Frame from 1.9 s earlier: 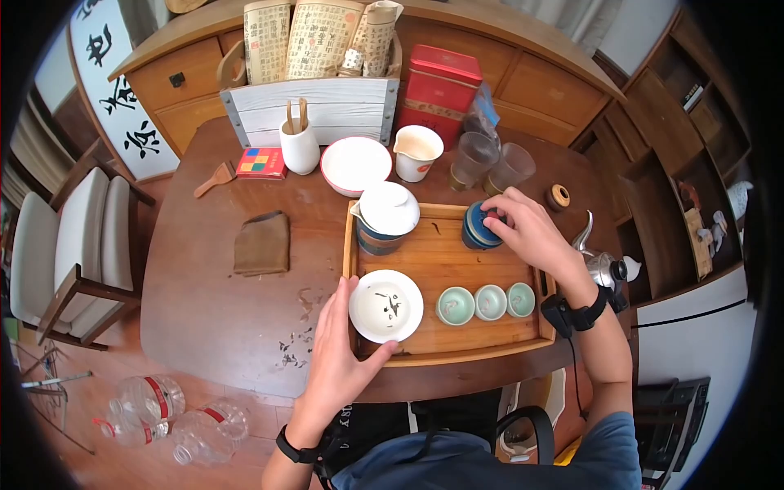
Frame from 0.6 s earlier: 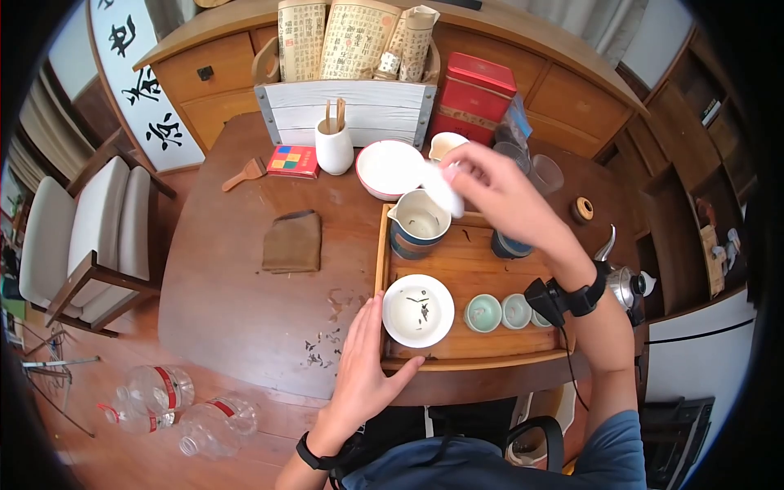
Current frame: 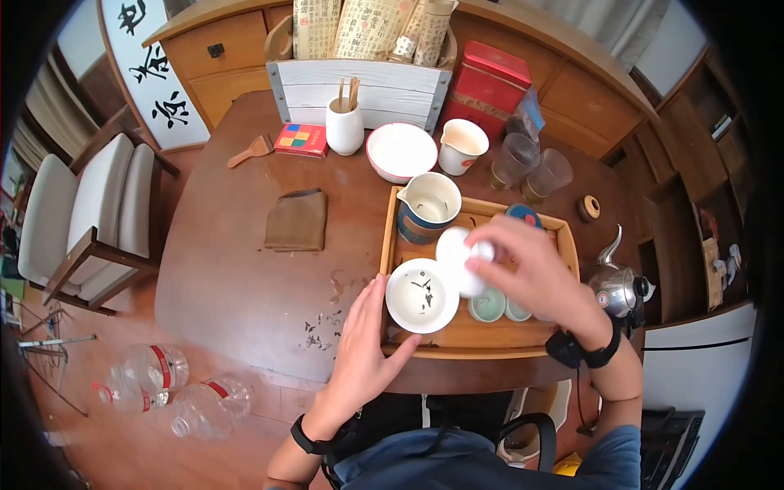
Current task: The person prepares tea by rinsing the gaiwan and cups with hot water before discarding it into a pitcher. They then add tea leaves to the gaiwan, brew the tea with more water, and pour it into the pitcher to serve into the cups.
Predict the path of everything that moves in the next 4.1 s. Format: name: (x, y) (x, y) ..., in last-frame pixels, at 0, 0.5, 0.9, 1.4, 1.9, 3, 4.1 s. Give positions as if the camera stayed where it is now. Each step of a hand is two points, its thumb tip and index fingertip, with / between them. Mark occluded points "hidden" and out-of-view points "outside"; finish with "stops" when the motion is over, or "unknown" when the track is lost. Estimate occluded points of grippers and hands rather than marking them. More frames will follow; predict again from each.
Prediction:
white gaiwan lid: (463, 261) (416, 295) (424, 294) stops
blue ceramic pitcher with spout: (428, 208) (428, 208) (428, 208) (427, 208) (458, 221) (448, 228) (448, 228)
blue lid with red knob: (523, 217) (523, 217) (523, 217) (523, 217) hidden (530, 215) (551, 207)
dark blue infuser cup: (513, 237) (513, 237) hidden hidden hidden (510, 231) (526, 221)
left hand: (414, 340)/(377, 273) (412, 337)/(388, 280) stops
right hand: (469, 264)/(471, 247) (420, 313)/(421, 293) (444, 245)/(447, 194) (427, 236)/(423, 169) (467, 250)/(461, 181) (508, 246)/(517, 196) (540, 242)/(527, 187)

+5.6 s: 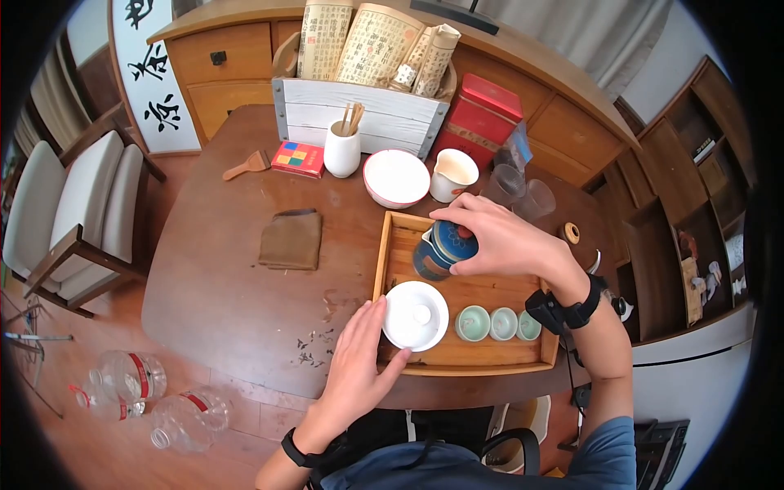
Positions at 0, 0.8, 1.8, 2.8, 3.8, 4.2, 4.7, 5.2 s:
blue lid with red knob: (456, 238) (454, 241) (452, 241) (461, 237) (461, 237) (461, 237) (471, 223) (457, 239)
right hand: (459, 270)/(438, 216) (458, 272)/(437, 217) (459, 266)/(439, 220) (540, 335)/(549, 298) (525, 344)/(540, 304) (523, 282)/(526, 243) (476, 217)/(480, 212) (460, 237)/(468, 227)

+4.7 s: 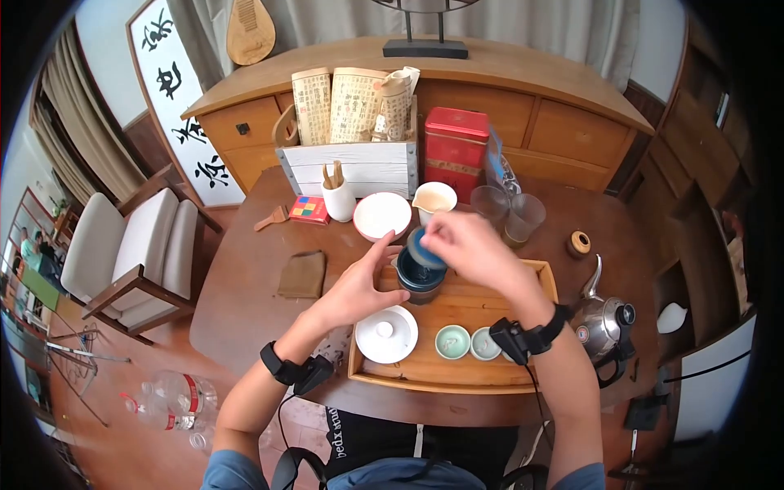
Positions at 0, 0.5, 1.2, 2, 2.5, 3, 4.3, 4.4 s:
blue lid with red knob: (426, 247) (417, 263) (440, 254) (490, 272) (513, 281) (515, 286) (415, 263) (416, 264)
dark blue infuser cup: (418, 269) (418, 269) (418, 269) (426, 268) (425, 235) (426, 261) hidden hidden
left hand: (405, 296)/(392, 229) (406, 296)/(396, 235) (384, 333)/(379, 308) (414, 290)/(432, 246) (411, 259)/(437, 205) (413, 282)/(442, 231) (394, 338)/(386, 322) (388, 334)/(380, 318)
right hand: (425, 241)/(434, 236) (416, 261)/(425, 251) (436, 250)/(446, 242) (489, 271)/(501, 264) (511, 282)/(522, 272) (514, 287)/(523, 276) (412, 261)/(422, 253) (411, 261)/(421, 253)

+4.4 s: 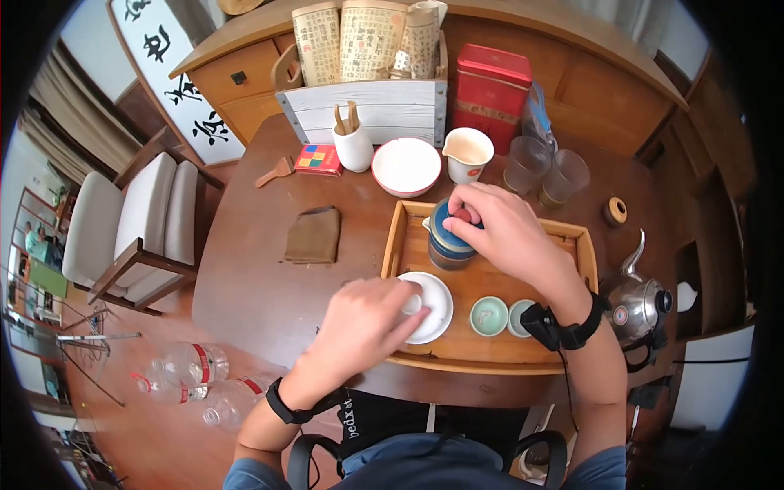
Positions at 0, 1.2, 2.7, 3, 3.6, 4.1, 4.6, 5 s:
blue lid with red knob: (454, 227) (447, 225) (517, 233) (514, 222) (448, 222) (445, 219) (521, 193) (520, 224)
dark blue infuser cup: hidden hidden (460, 228) (460, 228) hidden hidden (521, 200) (516, 235)
left hand: (422, 314)/(413, 295) (431, 314)/(417, 302) (437, 265)/(428, 213) (432, 263)/(426, 207) (414, 251)/(410, 192) (416, 253)/(411, 193) (421, 258)/(417, 196) (420, 259)/(414, 200)
right hand: (450, 224)/(462, 214) (450, 223)/(461, 210) (523, 237)/(534, 230) (518, 228)/(529, 221) (457, 229)/(465, 217) (446, 258)/(440, 199) (521, 233)/(525, 173) (516, 258)/(522, 206)

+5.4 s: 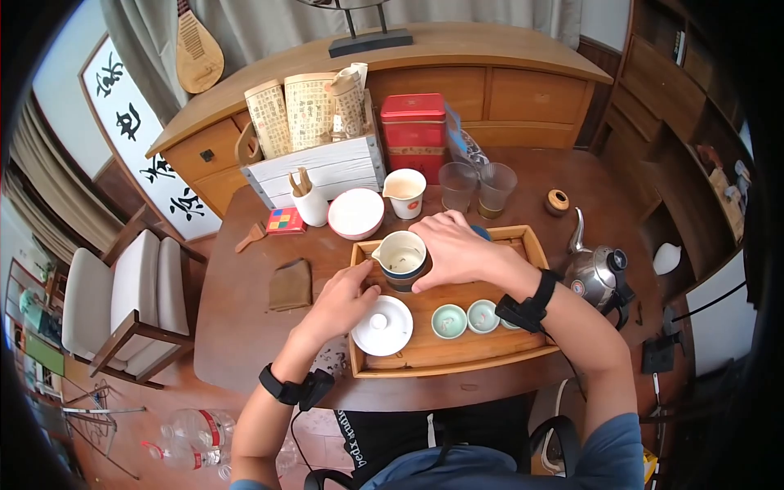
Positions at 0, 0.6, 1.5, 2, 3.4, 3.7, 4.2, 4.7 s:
blue ceramic pitcher with spout: (402, 260) (423, 244) (474, 315) (465, 314) (513, 309) (525, 305) (549, 311) (551, 311)
left hand: (375, 290)/(369, 260) (399, 292)/(389, 233) (486, 376)/(473, 320) (487, 374)/(473, 319) (520, 372)/(514, 322) (520, 374)/(513, 316) (538, 373)/(535, 323) (541, 372)/(540, 326)
right hand: (419, 291)/(415, 237) (428, 277)/(428, 212) (493, 349)/(500, 282) (494, 346)/(492, 281) (533, 344)/(533, 278) (537, 344)/(548, 276) (552, 347)/(571, 284) (558, 347)/(570, 285)

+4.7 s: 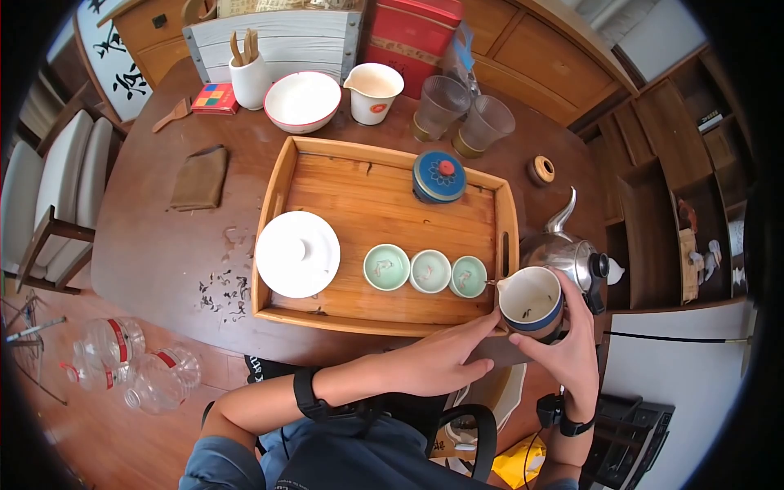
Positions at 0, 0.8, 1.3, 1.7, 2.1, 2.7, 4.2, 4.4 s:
blue ceramic pitcher with spout: (532, 303) (542, 293) (386, 149) (324, 156) stops
left hand: (488, 364)/(497, 306) (480, 365)/(500, 290) (316, 203)/(327, 141) (276, 170)/(295, 155) (277, 180)/(282, 150) (279, 179)/(283, 148) (303, 279)/(289, 228) (297, 270)/(294, 236)
right hand: (514, 340)/(549, 273) (514, 338)/(564, 253) (362, 205)/(396, 92) (318, 196)/(330, 101) (321, 194)/(325, 99) (319, 192)/(323, 100) (423, 298)/(439, 238) (406, 267)/(418, 212)

